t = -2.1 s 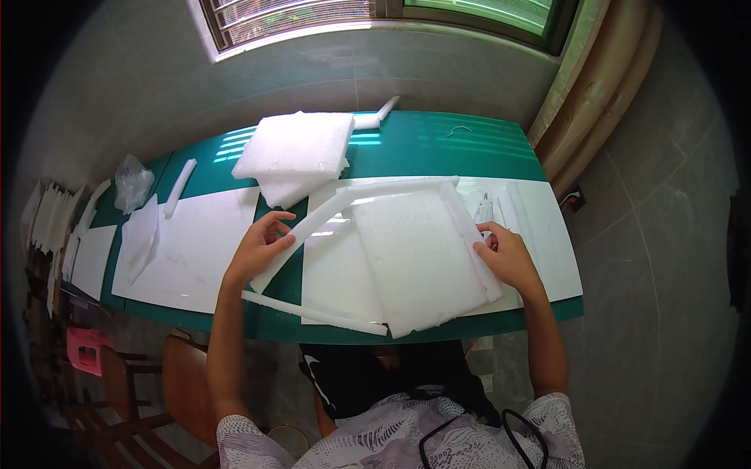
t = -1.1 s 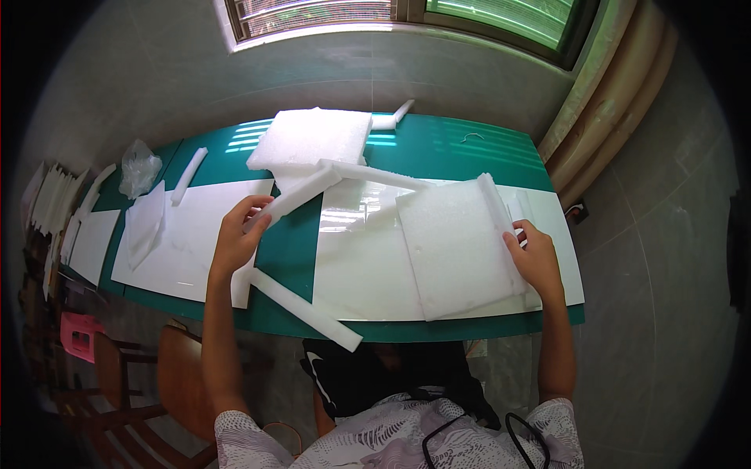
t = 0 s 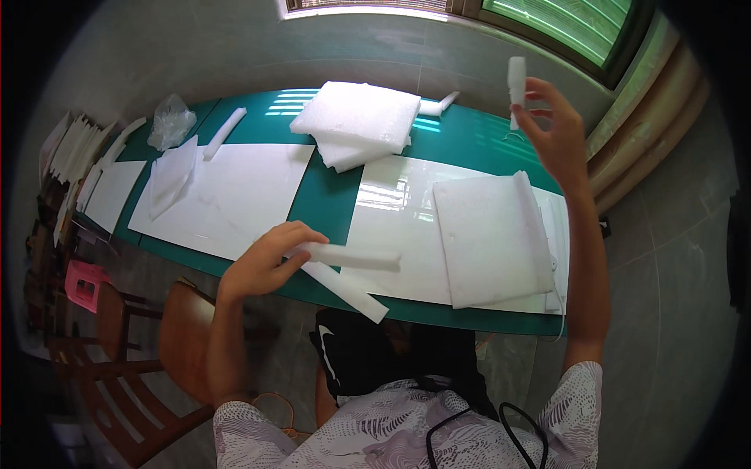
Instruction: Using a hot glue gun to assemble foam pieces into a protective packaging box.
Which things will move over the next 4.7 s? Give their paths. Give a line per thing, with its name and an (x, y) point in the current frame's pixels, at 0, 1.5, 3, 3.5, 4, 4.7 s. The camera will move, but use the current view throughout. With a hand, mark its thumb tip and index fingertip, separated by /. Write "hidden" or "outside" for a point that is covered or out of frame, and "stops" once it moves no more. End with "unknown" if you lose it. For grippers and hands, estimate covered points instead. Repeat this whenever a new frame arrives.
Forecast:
white foam strip: (346, 256) (385, 268) hidden hidden hidden hidden
white foam strip: (516, 91) (561, 267) hidden hidden hidden hidden
white foam strip: (344, 290) (391, 283) hidden hidden hidden hidden
bundle of white foam strips: hidden hidden (506, 286) (476, 284) (465, 283) (474, 260)
left hand: (305, 250)/(320, 237) (362, 290)/(382, 258) (442, 283)/(436, 245) (433, 288)/(424, 262) (439, 298)/(431, 265) (475, 299)/(464, 251)
right hand: (514, 109)/(519, 85) (557, 283)/(572, 250) (504, 283)/(499, 275) (472, 291)/(467, 280) (461, 292)/(456, 280) (480, 288)/(488, 253)

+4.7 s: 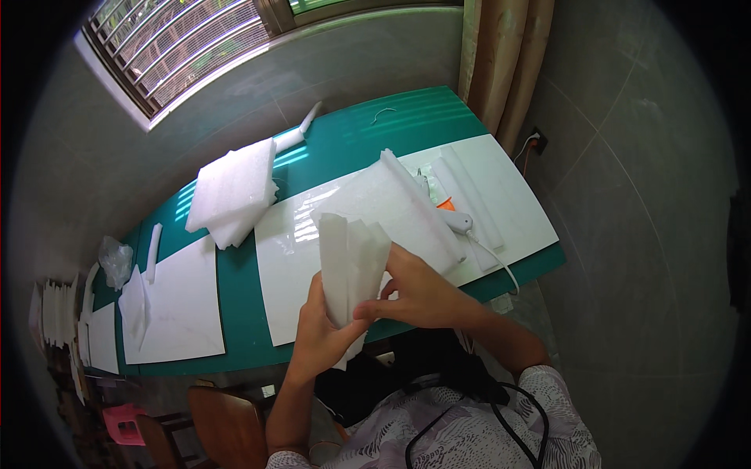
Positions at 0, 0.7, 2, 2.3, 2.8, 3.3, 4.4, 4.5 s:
bundle of white foam strips: (350, 276) (383, 230) (348, 164) (354, 140) (383, 72) (292, 27) (405, 123) (407, 123)
pair of white foam strips: (468, 205) (468, 205) (468, 205) (468, 205) (454, 195) (477, 161) hidden hidden
left hand: (372, 310)/(343, 269) (380, 264)/(371, 220) (367, 170)/(340, 152) (377, 155)/(351, 126) (393, 83)/(380, 58) (291, 32)/(288, 22) (389, 129)/(393, 117) (391, 128)/(394, 116)
right hand: (360, 303)/(364, 260) (432, 198)/(436, 197) (374, 193)/(378, 185) (407, 186)/(403, 165) (456, 209)/(465, 176) (481, 172)/(480, 150) (409, 130)/(404, 127) (410, 127)/(404, 124)

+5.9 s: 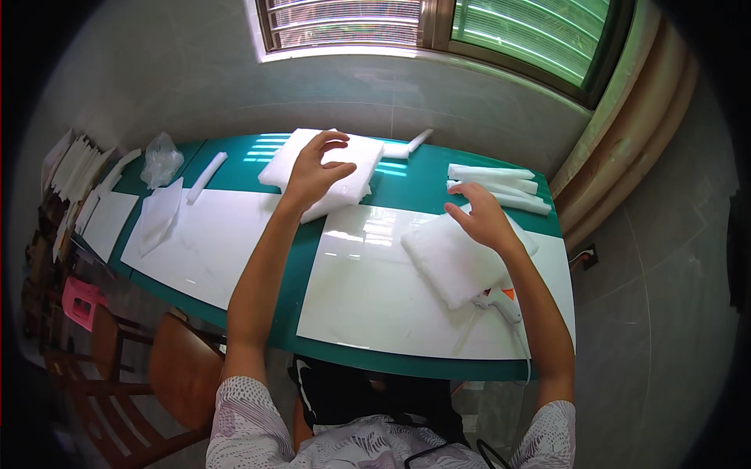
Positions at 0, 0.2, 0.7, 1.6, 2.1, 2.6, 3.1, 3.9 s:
white foam sheet: (460, 258) (460, 258) (470, 244) (412, 255) (406, 262) (392, 281) stops
white foam sheet: (340, 162) (340, 162) (340, 162) (340, 162) (340, 162) (340, 162) (322, 160) (317, 101)
left hand: (355, 165)/(349, 139) (304, 183)/(297, 163) (319, 230)/(322, 225) (327, 267)/(324, 255) (350, 287)/(344, 259) (318, 255)/(318, 232) (331, 200)/(332, 179) (302, 122)/(295, 107)
right hand: (449, 204)/(453, 192) (437, 215)/(441, 203) (516, 232)/(530, 224) (466, 282)/(478, 258) (459, 300)/(472, 275) (455, 305)/(467, 283) (465, 313)/(474, 292) (473, 311)/(480, 286)

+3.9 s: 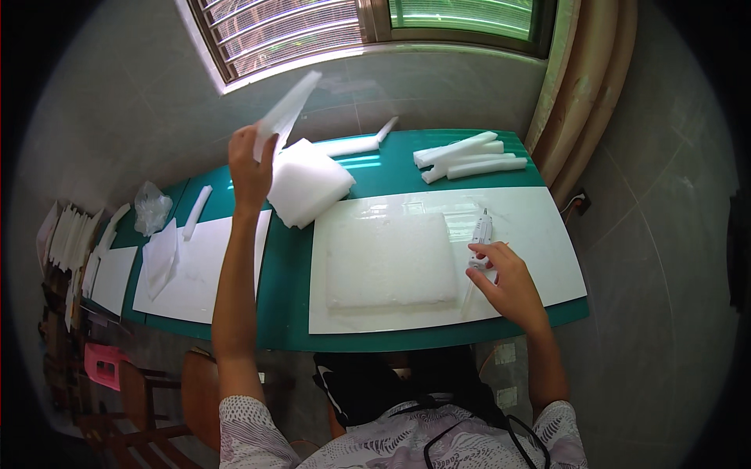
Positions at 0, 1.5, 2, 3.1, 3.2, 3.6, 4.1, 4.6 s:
white foam sheet: (285, 115) (387, 178) (387, 185) (386, 183) (384, 183) (385, 183) stops
white hot glue gun: (483, 234) (483, 234) (483, 234) (483, 234) (469, 242) (468, 228) (339, 224) (325, 224)
left hand: (276, 137)/(266, 125) (341, 217)/(340, 203) (345, 224)/(339, 207) (343, 225)/(338, 212) (343, 224)/(337, 210) (345, 224)/(340, 211) (342, 223)/(344, 211) (345, 222)/(347, 208)
right hand: (472, 272)/(474, 248) (438, 185)/(440, 164) (437, 208)/(439, 187) (507, 265)/(505, 237) (503, 272)/(501, 242) (517, 252)/(515, 239) (400, 240)/(404, 239) (383, 237)/(386, 230)

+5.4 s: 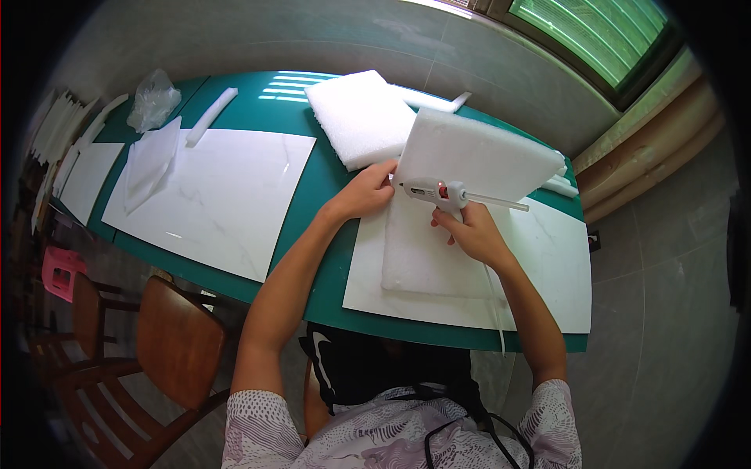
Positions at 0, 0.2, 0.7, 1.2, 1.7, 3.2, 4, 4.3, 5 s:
white hot glue gun: (439, 193) (439, 194) (439, 193) (441, 193) (468, 198) (491, 207) (492, 207) (513, 217) (520, 240)
right hand: (436, 214)/(434, 207) (437, 215)/(436, 208) (437, 213)/(437, 210) (438, 212)/(440, 208) (462, 218)/(460, 207) (485, 224)/(484, 223) (486, 224)/(483, 224) (508, 233)/(503, 231) (511, 254)/(502, 246)

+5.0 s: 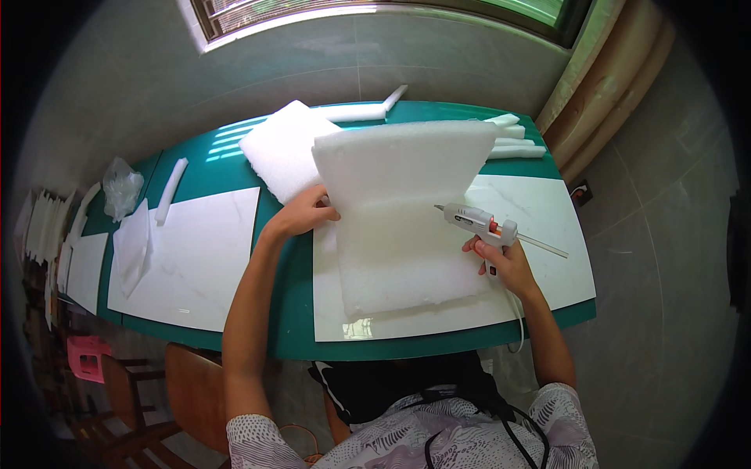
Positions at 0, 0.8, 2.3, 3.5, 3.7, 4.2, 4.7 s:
white hot glue gun: (483, 226) (480, 235) (492, 214) (492, 212) (492, 213) (502, 220) (499, 224)
left hand: (336, 215)/(343, 194) (348, 211)/(352, 189) (351, 209)/(359, 186) stops
right hand: (478, 243)/(469, 236) (474, 251)/(466, 249) (482, 224)/(474, 230) (481, 221)/(478, 237) (482, 222)/(479, 237) (494, 229)/(485, 226) (491, 234)/(483, 232)

